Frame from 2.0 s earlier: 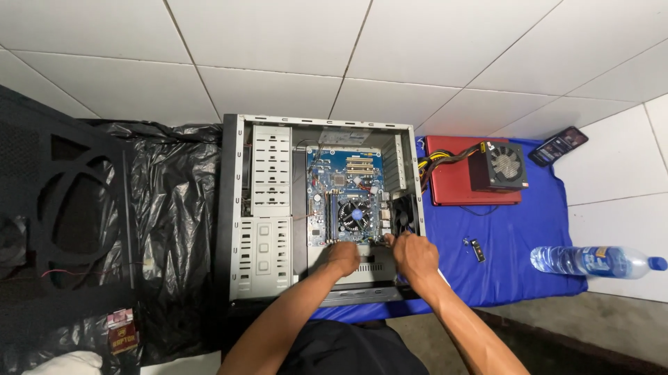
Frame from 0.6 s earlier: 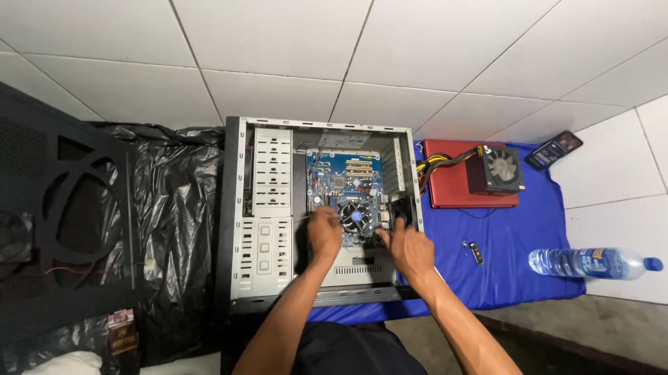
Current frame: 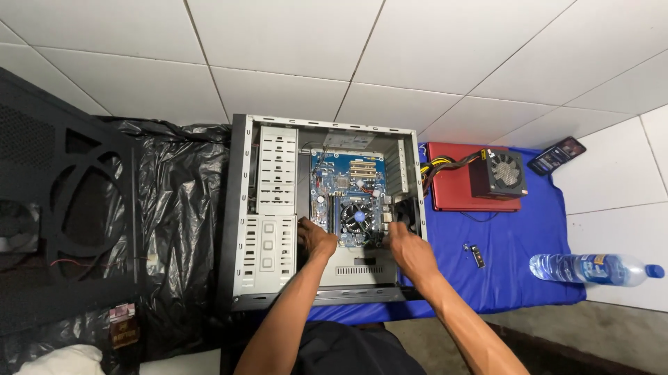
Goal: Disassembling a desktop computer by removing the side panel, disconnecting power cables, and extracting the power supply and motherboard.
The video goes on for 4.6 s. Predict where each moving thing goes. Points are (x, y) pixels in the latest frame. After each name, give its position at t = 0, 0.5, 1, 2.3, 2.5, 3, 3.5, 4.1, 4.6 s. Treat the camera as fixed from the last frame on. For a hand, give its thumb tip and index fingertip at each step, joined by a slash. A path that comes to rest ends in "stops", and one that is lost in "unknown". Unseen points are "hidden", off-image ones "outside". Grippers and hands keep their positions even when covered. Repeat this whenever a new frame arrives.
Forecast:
screwdriver with red and white handle: hidden hidden hidden hidden hidden (355, 150) (353, 147) (352, 144) (396, 180)
left hand: (330, 235)/(304, 220) (329, 237)/(302, 218) (329, 236)/(302, 217) (328, 236)/(305, 218) (329, 235)/(308, 221) (329, 201)/(312, 189) (329, 199)/(312, 188) (327, 195)/(314, 187) (320, 196)/(317, 192)
right hand: (389, 239)/(395, 236) (387, 243)/(386, 236) (396, 238)/(394, 234) (391, 235)/(391, 231) (382, 205)/(386, 197) (357, 157)/(359, 147) (355, 154)/(356, 144) (354, 152)/(356, 142) (409, 184)/(415, 177)

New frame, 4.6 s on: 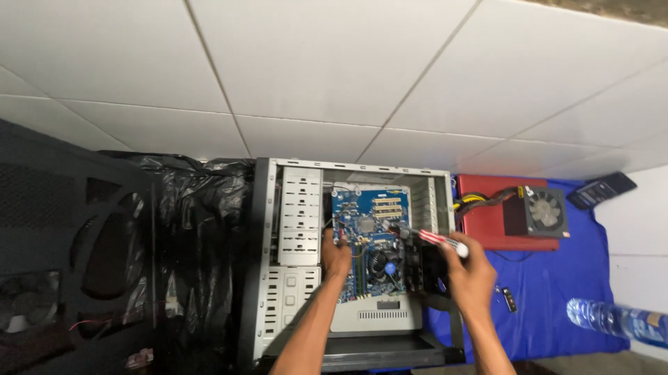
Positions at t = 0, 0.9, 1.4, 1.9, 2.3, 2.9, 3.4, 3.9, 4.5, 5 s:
screwdriver with red and white handle: (430, 239) (435, 309) (427, 298) (426, 298) (425, 299) (426, 301) (426, 301) (425, 301) (421, 300) (418, 300)
left hand: (342, 237)/(339, 230) (350, 262)/(329, 241) (353, 265)/(331, 244) (352, 263)/(331, 242) (351, 264)/(331, 243) (351, 264)/(331, 243) (352, 264)/(331, 243) (352, 264)/(331, 243) (362, 291)/(341, 256) (404, 305)/(418, 295)
right hand: (445, 246)/(451, 236) (438, 319)/(446, 305) (427, 304)/(434, 292) (426, 305)/(432, 293) (426, 306)/(432, 294) (427, 308)/(433, 297) (427, 309)/(433, 299) (427, 309)/(433, 299) (411, 304)/(415, 296) (416, 305)/(423, 295)

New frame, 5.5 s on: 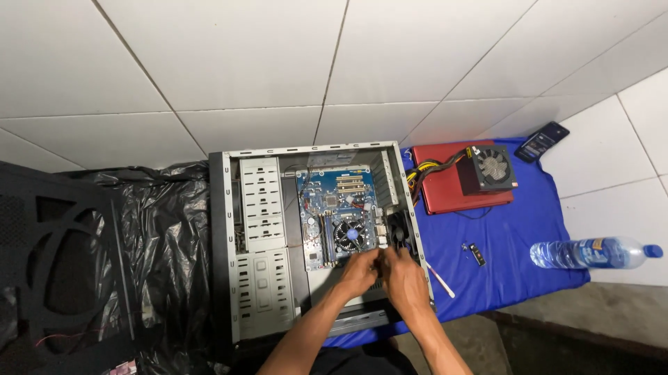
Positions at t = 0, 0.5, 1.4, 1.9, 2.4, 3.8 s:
screwdriver with red and white handle: (383, 260) (383, 260) (385, 260) (384, 260) (443, 267) (393, 257)
left hand: (373, 272)/(389, 263) (378, 268)/(388, 264) (376, 271)/(388, 263) (380, 271)/(389, 264) (321, 233)/(299, 230) (295, 219)/(299, 223)
right hand: (394, 273)/(387, 258) (383, 268)/(391, 257) (390, 268)/(395, 256) (391, 270)/(390, 255) (462, 261)/(459, 251) (385, 263)/(395, 239)

